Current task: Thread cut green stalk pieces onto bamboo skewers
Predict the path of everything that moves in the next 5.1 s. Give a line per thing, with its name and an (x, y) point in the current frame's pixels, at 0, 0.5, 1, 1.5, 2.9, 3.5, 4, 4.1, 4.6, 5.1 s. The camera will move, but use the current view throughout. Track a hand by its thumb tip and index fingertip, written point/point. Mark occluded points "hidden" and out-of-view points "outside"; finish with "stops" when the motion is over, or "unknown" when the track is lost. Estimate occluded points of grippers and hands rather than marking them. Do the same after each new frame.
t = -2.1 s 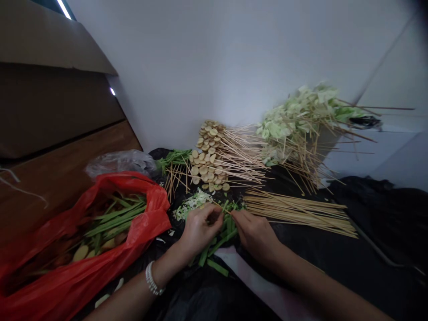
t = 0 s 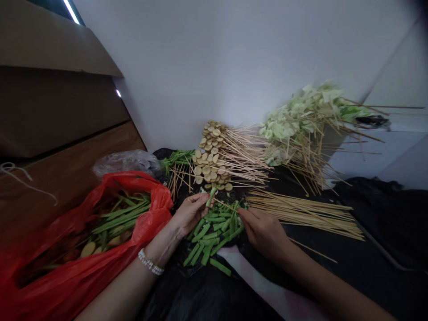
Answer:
bamboo skewer: (232, 209) (232, 210) (233, 210) (232, 210) (242, 201) (240, 203) (236, 206) stops
green stalk piece: (211, 197) (214, 196) (215, 195) (219, 197) (242, 200) (241, 202) (238, 205) stops
left hand: (211, 196)/(212, 197) (214, 198)/(214, 199) (214, 200)/(215, 198) (219, 203)/(220, 204) (237, 237)/(237, 232) (216, 200)/(217, 195) (212, 197)/(214, 192) stops
right hand: (245, 219)/(237, 213) (245, 221)/(236, 218) (245, 220)/(235, 216) (246, 220)/(235, 213) (249, 208)/(243, 210) (249, 210)/(241, 210) (246, 214)/(240, 218) (246, 214)/(241, 218) (245, 215)/(242, 221) (245, 216)/(242, 222)

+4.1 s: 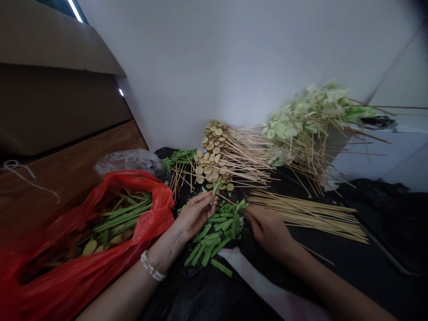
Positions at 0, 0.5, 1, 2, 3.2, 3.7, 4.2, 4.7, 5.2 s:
green stalk piece: (215, 192) (215, 194) (214, 193) (220, 194) (239, 201) (239, 201) (236, 205) stops
green stalk piece: hidden hidden hidden hidden hidden (227, 216) (214, 194) stops
left hand: (214, 197)/(216, 193) (215, 197)/(216, 196) (213, 196)/(214, 194) (219, 203)/(219, 201) (223, 221)/(222, 220) (227, 219)/(228, 218) (215, 198)/(217, 195) (213, 197)/(216, 196) (216, 200)/(218, 198)
right hand: (248, 215)/(243, 219) (247, 216)/(244, 222) (247, 217)/(244, 223) (245, 219)/(242, 228) (249, 211)/(243, 216) (249, 212)/(244, 216) (246, 215)/(241, 221) (245, 217)/(242, 223) (246, 219)/(243, 227)

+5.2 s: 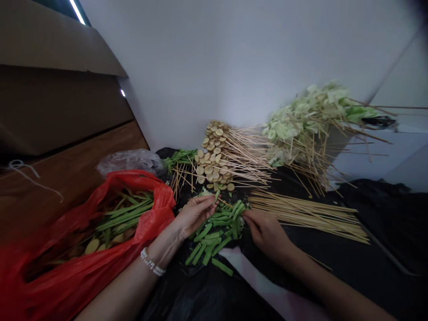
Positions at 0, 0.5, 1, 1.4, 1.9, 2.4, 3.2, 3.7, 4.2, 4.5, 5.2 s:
bamboo skewer: (238, 211) (238, 213) (242, 206) (243, 204) (242, 205) (239, 209) (239, 211) stops
green stalk piece: (217, 196) (221, 200) (233, 201) (234, 201) (233, 200) (230, 204) (230, 206) stops
green stalk piece: hidden hidden hidden hidden (222, 209) (215, 192) (216, 194) (217, 194) (219, 196) (221, 196) (225, 200)
left hand: (217, 200)/(219, 197) (221, 205)/(221, 202) (221, 203)/(223, 203) (218, 220)/(220, 219) (219, 213)/(221, 211) (215, 198)/(214, 195) (216, 200)/(215, 196) (216, 199)/(216, 197) (219, 202)/(219, 201) (220, 203)/(220, 202) (224, 206)/(225, 207)
right hand: (246, 218)/(243, 226) (245, 219)/(242, 229) (249, 214)/(244, 219) (250, 212)/(244, 216) (249, 213)/(243, 216) (248, 216)/(242, 221) (247, 218)/(243, 225) stops

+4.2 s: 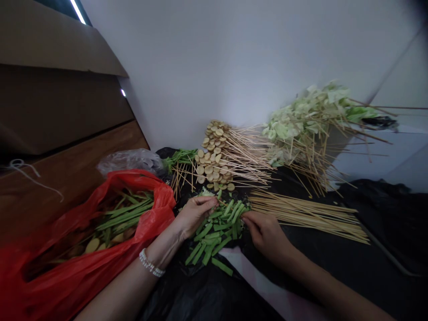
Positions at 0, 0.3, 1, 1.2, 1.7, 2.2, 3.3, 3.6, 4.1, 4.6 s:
bamboo skewer: (239, 214) (239, 214) (237, 213) (238, 212) (246, 203) (246, 203) (240, 209) (240, 210) stops
green stalk piece: (239, 212) (239, 212) (237, 212) (238, 210) (246, 201) (246, 201) (240, 209) (239, 209) stops
green stalk piece: (235, 210) (236, 210) (233, 209) (235, 209) (243, 198) (243, 198) (236, 206) (236, 208) stops
green stalk piece: (229, 208) (229, 208) (227, 207) (229, 206) (237, 196) (237, 196) (230, 203) (230, 205) stops
green stalk piece: (219, 195) (221, 196) (225, 199) (226, 199) (232, 193) (232, 193) (226, 199) (226, 200) stops
left hand: (219, 202)/(219, 201) (220, 203)/(220, 202) (224, 206)/(225, 207) (225, 206)/(227, 205) (228, 227)/(239, 227) (222, 218)/(220, 219) (216, 196)/(218, 197) stops
right hand: (246, 219)/(242, 227) (246, 220)/(242, 226) (246, 220)/(241, 228) (246, 215)/(243, 225) (253, 208)/(245, 212) (253, 208)/(247, 213) (248, 215)/(242, 221) (246, 216)/(242, 223) stops

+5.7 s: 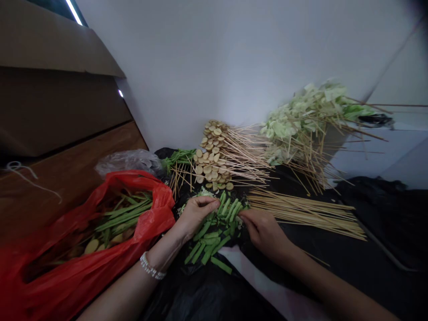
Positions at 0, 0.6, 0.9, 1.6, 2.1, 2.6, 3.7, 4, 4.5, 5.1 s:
bamboo skewer: (236, 213) (243, 203) (241, 207) (238, 211) (237, 213) (237, 213) (242, 205) (242, 206) (239, 209) (237, 212)
green stalk piece: (235, 212) (242, 202) (240, 206) (238, 209) (237, 212) (236, 212) (241, 204) (241, 205) (239, 208) (237, 211)
green stalk piece: (232, 210) (239, 200) (237, 203) (234, 208) (233, 209) (232, 211) (238, 202) (238, 202) (235, 206) (233, 209)
green stalk piece: (227, 207) (234, 197) (231, 201) (229, 205) (228, 207) (227, 208) (233, 199) (232, 200) (230, 203) (228, 207)
green stalk piece: (223, 202) (229, 194) (227, 197) (225, 201) (224, 204) (223, 205) (229, 195) (228, 196) (225, 200) (224, 203)
green stalk piece: (221, 204) (226, 194) (224, 197) (222, 201) (221, 204) (220, 205) (225, 194) (225, 195) (222, 199) (221, 202)
green stalk piece: hidden hidden (215, 192) (215, 194) (216, 194) (218, 197) (223, 193) (222, 194) (220, 198) (218, 201)
left hand: (221, 203)/(220, 204) (221, 213)/(227, 210) (216, 200)/(215, 196) (214, 197)/(212, 193) (215, 200)/(213, 196) (217, 203)/(215, 199) (215, 218)/(211, 216) (214, 212)/(214, 211) (212, 196)/(212, 192) (213, 199)/(213, 195)
right hand: (244, 218)/(240, 226) (249, 209)/(243, 213) (247, 212)/(242, 218) (245, 215)/(242, 223) (245, 217)/(242, 226) (244, 218)/(243, 229) (249, 211)/(243, 215) (248, 211)/(242, 216) (246, 214)/(242, 222) (245, 217)/(241, 225)

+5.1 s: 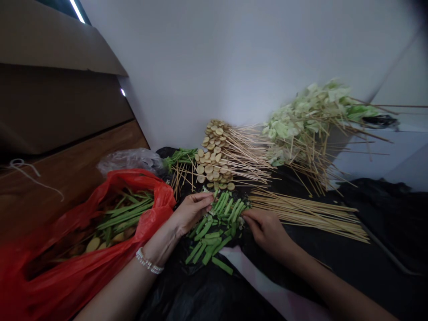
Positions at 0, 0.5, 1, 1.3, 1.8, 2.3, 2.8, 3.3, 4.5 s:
bamboo skewer: (239, 212) (237, 214) (241, 209) (245, 204) (236, 212) (235, 213) (235, 212) (229, 198) (182, 165)
green stalk piece: (238, 211) (237, 213) (240, 208) (244, 202) (215, 196) (215, 199) (216, 198) (207, 182) (170, 142)
green stalk piece: (235, 209) (233, 210) (237, 206) (241, 199) (213, 195) (213, 198) (213, 196) (204, 179) (169, 139)
green stalk piece: (229, 207) (229, 208) (232, 203) (236, 196) (211, 195) (211, 197) (211, 195) (200, 177) (168, 137)
green stalk piece: (225, 203) (225, 205) (228, 200) (232, 192) (209, 194) (209, 196) (209, 193) (197, 174) (167, 134)
green stalk piece: (222, 202) (221, 204) (224, 199) (228, 190) (207, 194) (207, 195) (206, 193) (194, 173) (166, 132)
green stalk piece: (219, 201) (219, 201) (222, 198) (226, 189) (205, 193) (204, 195) (204, 193) (191, 171) (165, 130)
green stalk piece: (215, 194) (218, 197) (219, 195) (224, 187) (203, 192) (202, 194) (202, 192) (188, 170) (165, 127)
left hand: (215, 199)/(215, 195) (217, 202)/(216, 199) (220, 203)/(218, 212) (226, 218)/(225, 218) (220, 200)/(219, 198) (223, 208)/(219, 189) (223, 205)/(220, 187) (202, 188)/(204, 180) (198, 182)/(198, 174)
right hand: (246, 217)/(242, 225) (245, 218)/(243, 228) (248, 214)/(243, 221) (251, 209)/(246, 215) (245, 217)/(238, 220) (243, 218)/(235, 220) (244, 218)/(235, 219) (247, 214)/(240, 218) (260, 201)/(258, 203)

